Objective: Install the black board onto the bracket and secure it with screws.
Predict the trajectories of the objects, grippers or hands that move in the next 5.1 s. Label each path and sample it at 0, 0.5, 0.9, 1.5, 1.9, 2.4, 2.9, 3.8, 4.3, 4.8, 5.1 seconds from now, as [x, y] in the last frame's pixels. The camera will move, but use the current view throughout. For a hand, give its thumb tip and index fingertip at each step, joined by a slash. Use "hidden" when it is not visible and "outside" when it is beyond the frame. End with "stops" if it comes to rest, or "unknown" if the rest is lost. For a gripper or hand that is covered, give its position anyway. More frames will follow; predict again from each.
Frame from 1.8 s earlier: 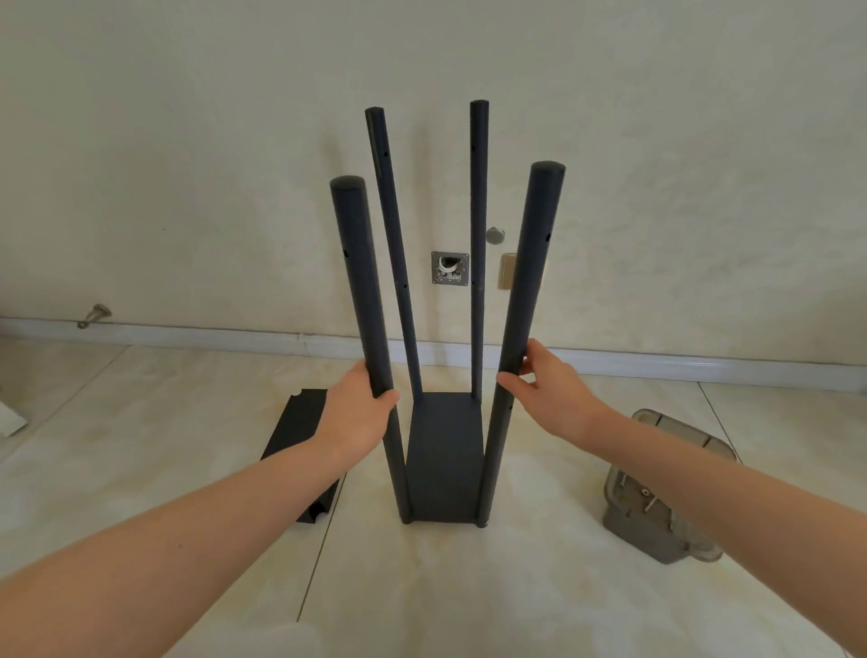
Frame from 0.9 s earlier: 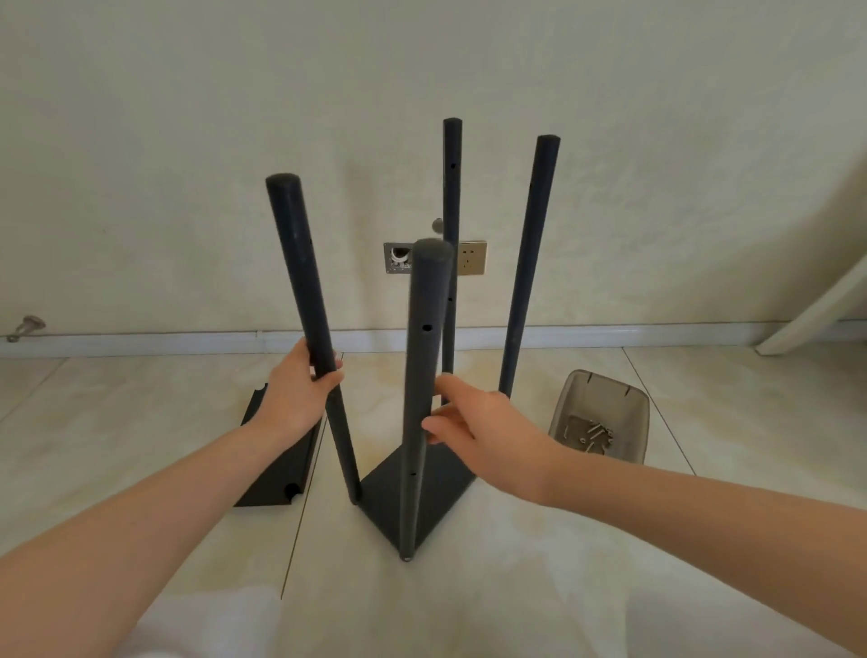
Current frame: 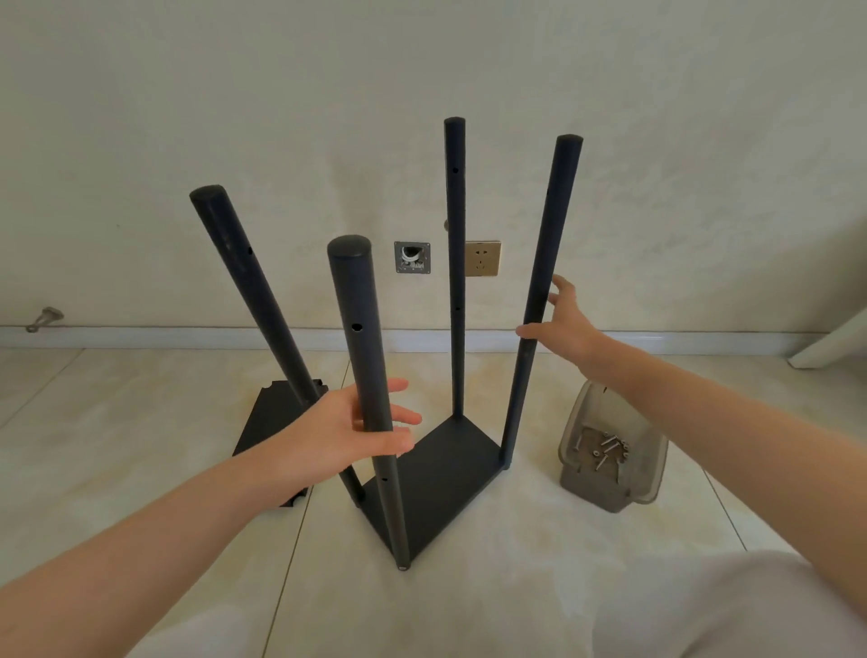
black four-pole bracket with base shelf: [431, 468] [439, 477] [457, 473] [463, 471] stops
black board with notched corners: [274, 427] [274, 427] [274, 427] [274, 427] [274, 427] [274, 427] [274, 427] [273, 438] [228, 408] [277, 430] [331, 412]
left hand: [415, 439]/[420, 397] [384, 396]/[373, 379] [381, 375]/[370, 350] [375, 381]/[366, 360] [314, 424]/[318, 428] [221, 484]/[225, 489] [235, 494]/[224, 485] [237, 476]/[236, 480] [211, 482]/[212, 483] [137, 409]/[89, 376] [169, 436]/[158, 383]
right hand: [517, 329]/[551, 279] [559, 341]/[572, 310] [592, 374]/[609, 334] [581, 378]/[593, 375] [524, 478]/[531, 480] [366, 530]/[362, 538] [293, 487]/[311, 483] [282, 466]/[294, 464] [267, 427]/[272, 399] [364, 438]/[339, 402] [455, 401]/[429, 358]

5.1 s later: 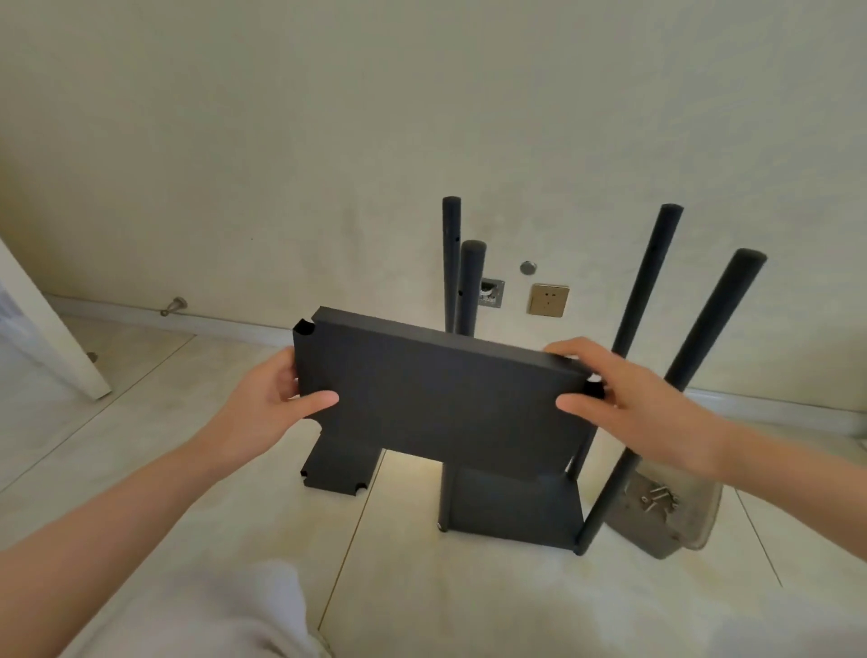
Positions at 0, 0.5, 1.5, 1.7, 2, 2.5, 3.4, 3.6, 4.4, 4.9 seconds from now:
black board with notched corners: [444, 396] [521, 317] [590, 192] [586, 199] [588, 215] [588, 226] [593, 243] [585, 246] [581, 248] [573, 249]
left hand: [330, 394]/[333, 354] [399, 342]/[402, 299] [474, 182]/[481, 169] [473, 187]/[478, 178] [483, 197]/[483, 199] [479, 210]/[481, 218] [483, 235]/[484, 247] [475, 237]/[477, 246] stops
right hand: [552, 394]/[540, 359] [695, 322]/[703, 294] [740, 189]/[716, 200] [728, 196]/[709, 208] [723, 206]/[714, 217] [722, 210]/[713, 230] [726, 214]/[713, 235] [719, 216]/[709, 241] [727, 213]/[705, 244] [704, 235]/[697, 262]

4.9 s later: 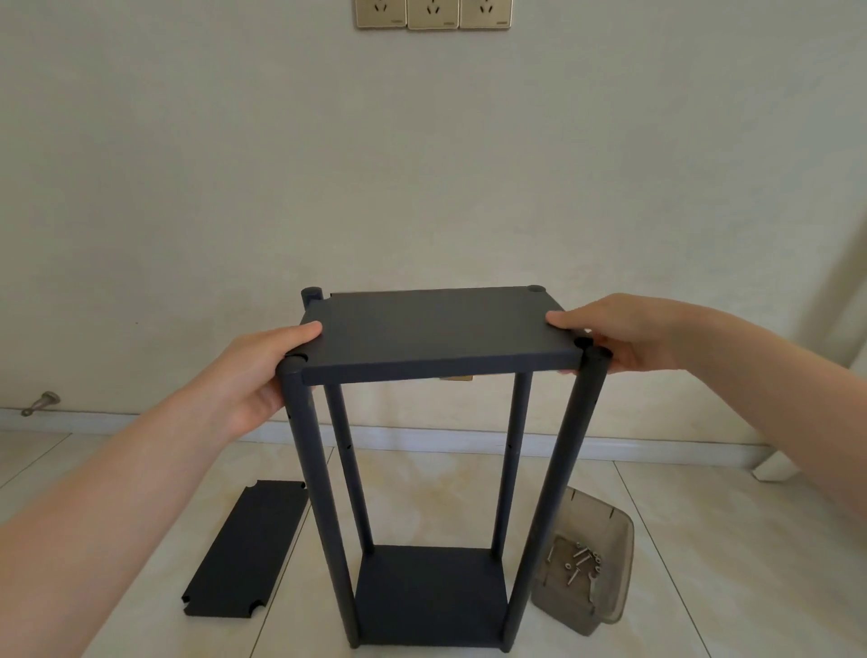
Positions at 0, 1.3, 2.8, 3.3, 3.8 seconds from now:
black board with notched corners: [436, 331] [440, 392] [438, 462] [439, 477] [438, 475]
left hand: [323, 326]/[325, 337] [335, 388]/[337, 394] [334, 476]/[343, 467] [340, 483]/[342, 490] [308, 505]/[319, 503]
right hand: [543, 316]/[546, 340] [554, 395]/[545, 402] [530, 463]/[529, 473] [531, 480]/[526, 489] [535, 480]/[529, 485]

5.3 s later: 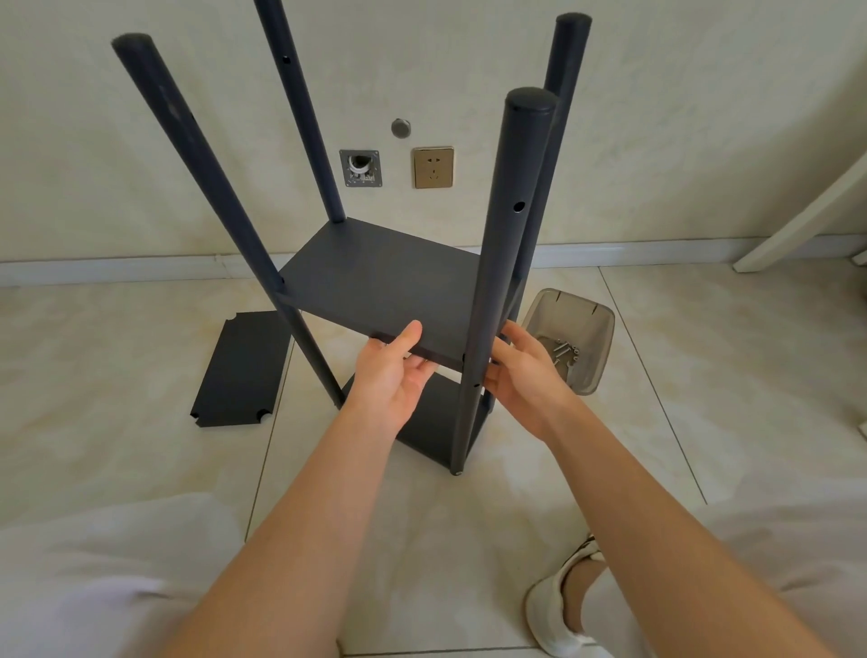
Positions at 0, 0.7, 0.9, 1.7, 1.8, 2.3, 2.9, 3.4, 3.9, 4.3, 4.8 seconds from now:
black four-pole bracket with base shelf: [436, 414] [450, 410] [446, 414] [443, 416] [440, 416] [420, 422] [368, 410] [404, 412] [411, 412] [411, 405] [446, 407]
black board with notched corners: [393, 288] [397, 285] [395, 288] [397, 291] [395, 291] [391, 294] [395, 299] [403, 302] [401, 302] [393, 297] [395, 296]
left hand: [422, 327]/[415, 316] [451, 344]/[443, 331] [448, 343]/[443, 334] [439, 343]/[439, 334] [429, 335]/[422, 321] [432, 339]/[412, 322] [439, 344]/[413, 331] [302, 312]/[308, 317] [314, 315]/[321, 319] [467, 358]/[465, 348] [458, 358]/[461, 349]
right hand: [477, 336]/[488, 320] [505, 281]/[503, 281] [505, 285]/[504, 280] [480, 325]/[494, 325] [481, 339]/[473, 347] [490, 352]/[471, 358] [492, 356]/[479, 352] [525, 348]/[502, 341] [519, 345]/[496, 342] [508, 329]/[500, 339] [556, 388]/[558, 381]

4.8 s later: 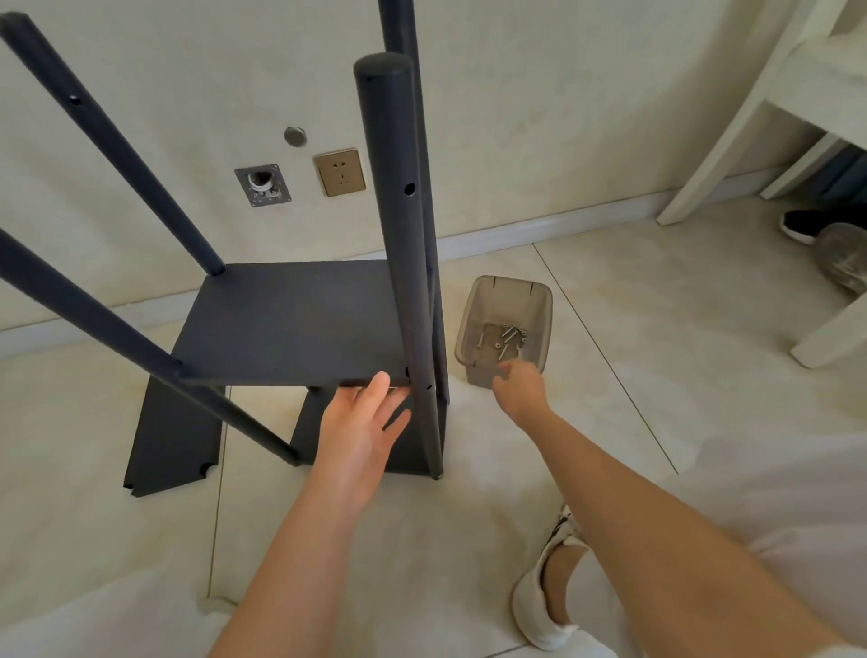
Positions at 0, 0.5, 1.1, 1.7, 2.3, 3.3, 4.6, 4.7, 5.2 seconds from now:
black four-pole bracket with base shelf: [379, 427] [379, 427] [379, 427] [379, 427] [379, 427] [327, 431] [335, 437] [340, 436] [356, 423]
black board with notched corners: [301, 323] [306, 316] [305, 316] [307, 318] [311, 316] [308, 318] [277, 310] [273, 313] [265, 320]
translucent gray plastic box of screws: [504, 330] [508, 336] [512, 416] [509, 435] stops
silver screw: hidden hidden hidden hidden hidden [447, 291] [399, 309] [445, 277] [415, 280]
left hand: [382, 375]/[386, 364] [384, 368]/[389, 358] [390, 364]/[390, 357] [389, 370]/[393, 363] [394, 372]/[390, 361] [375, 338]/[366, 338] [311, 341]/[305, 334] [298, 347]/[292, 340] [291, 381]/[267, 374]
right hand: [501, 379]/[503, 370] [513, 390]/[507, 371] [518, 480]/[505, 469] [521, 456]/[508, 441] [518, 448]/[508, 444] [406, 311]/[401, 292] [392, 331]/[354, 311] [423, 298]/[405, 270] [381, 280]/[384, 278]

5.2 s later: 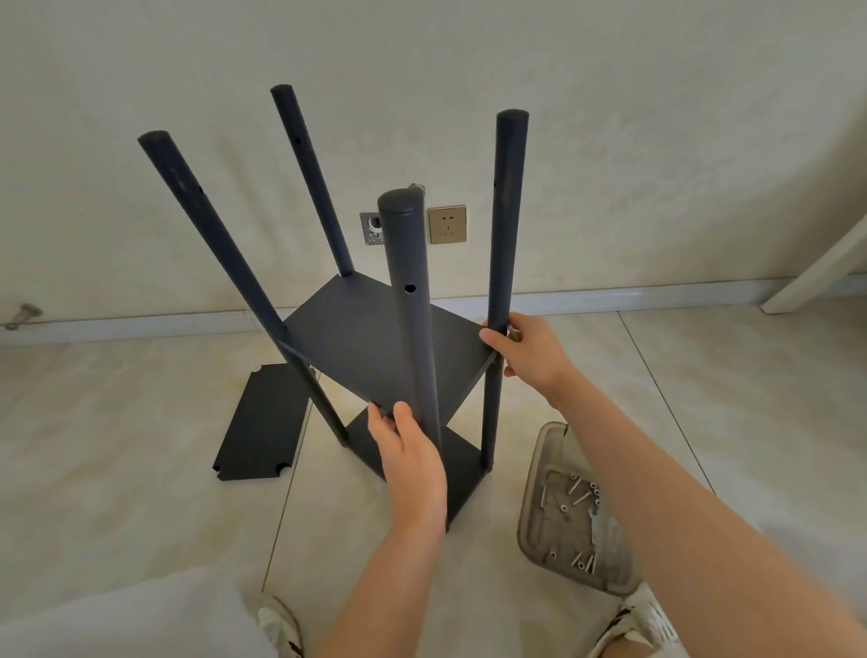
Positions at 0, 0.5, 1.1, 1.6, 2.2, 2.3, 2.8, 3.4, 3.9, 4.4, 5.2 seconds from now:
black four-pole bracket with base shelf: [440, 454] [416, 461] [423, 478] [424, 477] [426, 479] [427, 479] [430, 477] [430, 482] [429, 488] [418, 488] [417, 491]
silver screw: [513, 332] [475, 386] hidden hidden [474, 402] [476, 403] [478, 403] [474, 428] [471, 450] [460, 450] [458, 437]
left hand: [394, 404]/[371, 393] [290, 408]/[308, 406] [406, 404]/[417, 417] [419, 416]/[421, 418] [418, 418]/[425, 416] [420, 419]/[425, 417] [419, 413]/[420, 406] [422, 414]/[418, 403] [420, 412]/[419, 407] [431, 427]/[425, 420] [428, 426]/[427, 419]
right hand: [483, 327]/[484, 326] [440, 383]/[457, 379] [436, 372]/[437, 407] [440, 394]/[434, 418] [442, 399]/[434, 418] [443, 401]/[435, 420] [448, 400]/[444, 420] [478, 405]/[472, 407] [482, 449]/[452, 434] [458, 459]/[455, 441] [456, 440]/[457, 434]

